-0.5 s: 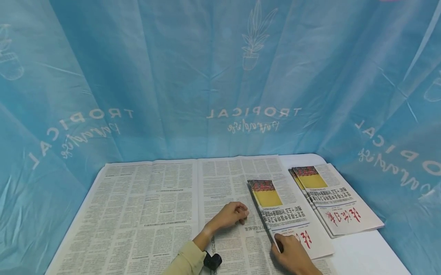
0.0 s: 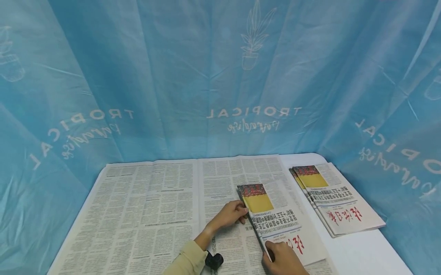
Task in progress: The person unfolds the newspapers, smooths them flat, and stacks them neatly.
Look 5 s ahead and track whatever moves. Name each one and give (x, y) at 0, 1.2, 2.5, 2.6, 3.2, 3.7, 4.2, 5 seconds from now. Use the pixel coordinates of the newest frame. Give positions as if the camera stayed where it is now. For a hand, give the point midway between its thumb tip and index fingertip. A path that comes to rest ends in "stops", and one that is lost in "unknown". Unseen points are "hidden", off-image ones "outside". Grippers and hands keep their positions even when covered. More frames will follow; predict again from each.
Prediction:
newspaper with red masthead and yellow photo: (277, 222) (270, 227) (238, 233) stops
left hand: (248, 207) (242, 207) (213, 211) (213, 212) (214, 194) (219, 194) stops
right hand: (268, 257) (253, 263) (259, 250) stops

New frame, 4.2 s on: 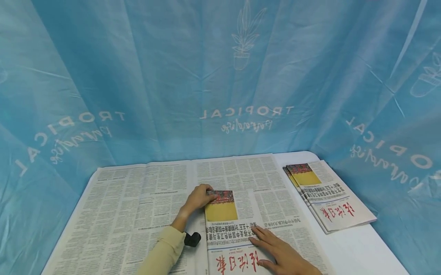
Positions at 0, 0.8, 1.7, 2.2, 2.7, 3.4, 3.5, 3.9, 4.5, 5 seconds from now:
newspaper with red masthead and yellow photo: (234, 233) (233, 233) (235, 231) (235, 230) (235, 229) (233, 232) (234, 234) (229, 236) (217, 239) (213, 240)
left hand: (217, 194) (216, 194) (213, 195) (211, 194) (204, 197) (206, 197) (206, 198) (201, 199) (191, 220) (172, 222)
right hand: (254, 250) (254, 251) (263, 232) (261, 235) (260, 236) (260, 234) stops

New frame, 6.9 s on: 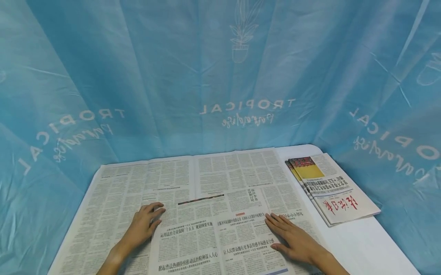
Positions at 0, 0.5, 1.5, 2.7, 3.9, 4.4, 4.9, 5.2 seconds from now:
newspaper with red masthead and yellow photo: (216, 234) (217, 235) (216, 234) (215, 233) (216, 232) (214, 216) (213, 210) (213, 209)
right hand: (269, 233) (269, 220) (262, 217) (257, 212) (266, 215) (266, 204) (261, 200) (261, 201)

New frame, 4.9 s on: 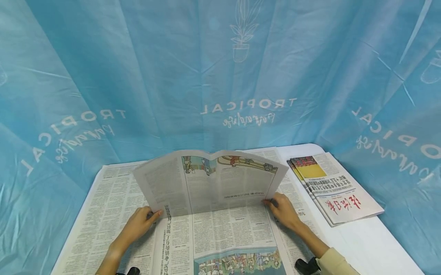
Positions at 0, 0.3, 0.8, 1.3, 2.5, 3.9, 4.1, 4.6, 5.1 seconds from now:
left hand: (164, 211) (164, 212) (163, 213) (163, 212) (160, 219) (160, 219) (161, 217) (191, 203) (227, 195)
right hand: (263, 200) (263, 201) (263, 202) (265, 203) (264, 206) (273, 215) stops

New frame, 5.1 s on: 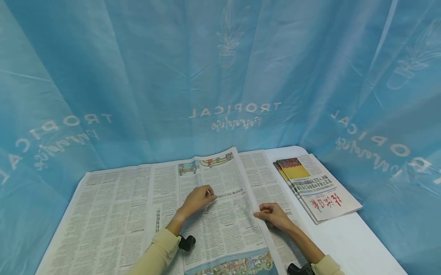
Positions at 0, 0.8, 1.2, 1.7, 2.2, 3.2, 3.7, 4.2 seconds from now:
newspaper with red masthead and yellow photo: (210, 218) (218, 217) (224, 219) (224, 218) (224, 218) (220, 215) (222, 214) (215, 215)
left hand: (216, 198) (239, 189) (242, 189) (239, 190) (237, 191) (222, 197) (209, 199) (191, 193)

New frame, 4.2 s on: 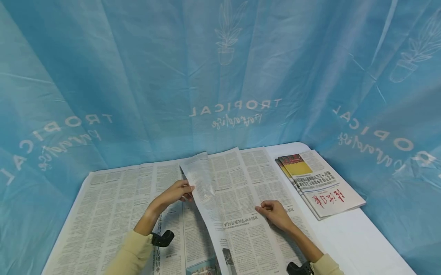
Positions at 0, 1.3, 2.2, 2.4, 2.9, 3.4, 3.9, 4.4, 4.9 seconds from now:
newspaper with red masthead and yellow photo: (217, 212) (204, 214) (198, 214) (197, 214) (193, 215) (189, 215) (184, 215) stops
left hand: (193, 191) (154, 207) (133, 220) (129, 221) (113, 223) (97, 225) (80, 229) (69, 230) (67, 236)
right hand: (259, 212) (256, 203) (266, 202) (269, 202) (276, 201) (280, 200) (282, 200) (286, 199) (288, 199)

